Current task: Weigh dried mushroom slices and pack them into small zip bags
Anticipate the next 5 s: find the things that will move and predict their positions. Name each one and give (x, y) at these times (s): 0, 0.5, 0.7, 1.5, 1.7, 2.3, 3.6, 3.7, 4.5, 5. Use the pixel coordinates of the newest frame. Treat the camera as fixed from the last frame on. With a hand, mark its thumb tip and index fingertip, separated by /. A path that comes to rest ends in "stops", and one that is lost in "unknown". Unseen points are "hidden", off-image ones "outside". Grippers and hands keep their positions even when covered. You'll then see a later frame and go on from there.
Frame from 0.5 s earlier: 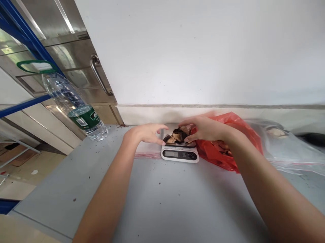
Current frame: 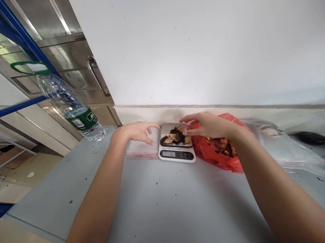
small clear zip bag: hidden hidden hidden hidden hidden hidden hidden hidden (147, 133) (167, 130)
left hand: (156, 145)/(158, 129) (153, 147)/(153, 137) (156, 147)/(156, 137) (159, 148)/(157, 138) (157, 145)/(156, 137) (156, 144)/(156, 136) (143, 148)/(145, 148) (143, 145)/(144, 144) (153, 125)/(153, 123) (176, 154)/(177, 103)
right hand: (182, 131)/(177, 124) (187, 135)/(183, 134) (192, 137)/(189, 140) (204, 123)/(200, 124) (182, 130)/(180, 130) (179, 138)/(174, 136) (210, 133)/(209, 133) (198, 131)/(197, 130) (160, 130)/(157, 133) (160, 128)/(167, 126)

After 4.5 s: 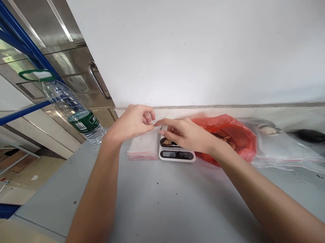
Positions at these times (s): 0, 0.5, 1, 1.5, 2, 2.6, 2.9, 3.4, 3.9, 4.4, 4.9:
handful of dried mushroom slices: (169, 141) (169, 141) (169, 141) (175, 135) (179, 135) (182, 134) (185, 134) (179, 128) (156, 143) (141, 145) (153, 146)
small clear zip bag: (147, 134) (167, 131) (143, 134) (146, 136) (148, 138) (150, 140) (151, 139) (159, 142) (156, 140) (147, 138) (159, 136)
left hand: (153, 127)/(152, 124) (175, 154)/(176, 104) (154, 138)/(156, 125) (157, 142)/(159, 129) (162, 147)/(162, 133) (163, 149)/(164, 134) (164, 150)/(164, 133) (177, 147)/(172, 135) (174, 140)/(172, 131) (163, 140)/(160, 134) (175, 138)/(175, 126)
right hand: (160, 131)/(157, 134) (160, 129)/(167, 127) (163, 134)/(170, 124) (175, 140)/(173, 139) (179, 140)/(175, 139) (180, 141)/(175, 136) (180, 139)/(177, 135) (173, 136)/(172, 131) (170, 127)/(170, 117) (179, 135)/(173, 140) (170, 114)/(165, 117)

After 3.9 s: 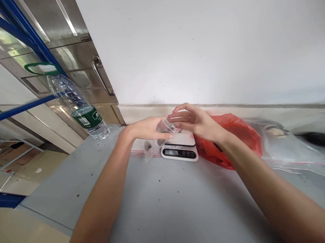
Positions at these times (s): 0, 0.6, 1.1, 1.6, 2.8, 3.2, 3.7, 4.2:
handful of dried mushroom slices: (159, 140) (145, 142) (157, 142) (179, 140) (195, 136) (191, 136) (193, 139) (191, 142)
small clear zip bag: (158, 137) (150, 135) (163, 133) (176, 130) (187, 128) (186, 128) (189, 133) (187, 136)
left hand: (177, 137)/(175, 129) (166, 137)/(163, 131) (179, 135)/(179, 124) (182, 122)/(186, 98) (176, 115)/(169, 112) (176, 113)/(169, 118) (179, 118)/(174, 124) (187, 117)/(180, 123)
right hand: (174, 125)/(174, 115) (182, 133)/(176, 138) (176, 111)/(170, 114) (191, 123)/(194, 123) (202, 115)/(210, 118) (203, 115)/(215, 119) (199, 123)/(215, 129) (196, 125)/(210, 132)

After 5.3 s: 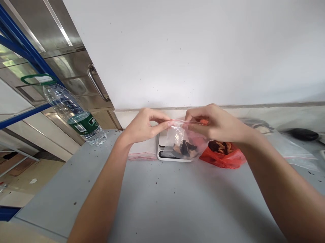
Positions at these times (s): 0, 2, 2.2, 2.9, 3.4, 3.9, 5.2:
handful of dried mushroom slices: (185, 147) (231, 140) (272, 129) (290, 128) hidden hidden hidden
small clear zip bag: (185, 140) (229, 135) (276, 125) (282, 126) (262, 130) stops
left hand: (177, 124)/(175, 131) (222, 128)/(212, 113) (232, 134)/(226, 127) (237, 163)/(232, 155) (218, 157)/(221, 150) (193, 142)/(194, 136) (185, 143)/(190, 134)
right hand: (181, 128)/(195, 134) (251, 127)/(230, 121) (308, 117)/(290, 103) (285, 118)/(273, 119) (256, 127)/(244, 122) (206, 131)/(200, 130) (200, 144)/(205, 141)

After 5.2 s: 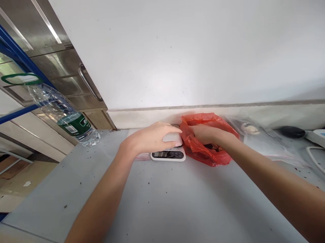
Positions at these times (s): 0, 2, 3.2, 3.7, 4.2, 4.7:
handful of dried mushroom slices: hidden hidden (203, 128) (167, 129) (164, 136) (165, 139)
left hand: (177, 143)/(182, 134) (169, 143)/(176, 133) (166, 143)/(172, 131) (150, 138)/(151, 127) (154, 142)/(155, 132) (152, 142)/(152, 131)

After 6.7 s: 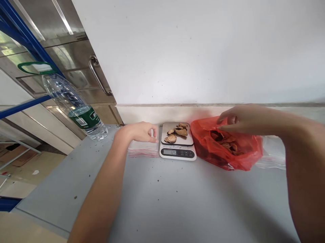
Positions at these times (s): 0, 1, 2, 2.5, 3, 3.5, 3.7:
handful of dried mushroom slices: (176, 134) (176, 134) (176, 134) (173, 131) (174, 131) (177, 130) (179, 126)
small clear zip bag: hidden (146, 132) (143, 132) (147, 135) (150, 137) (150, 138) (156, 139)
left hand: (158, 143)/(153, 140) (152, 130)/(149, 128) (154, 137)/(149, 125) (161, 142)/(157, 131) (164, 143)/(159, 132) (163, 145)/(160, 134) (170, 147)/(161, 137)

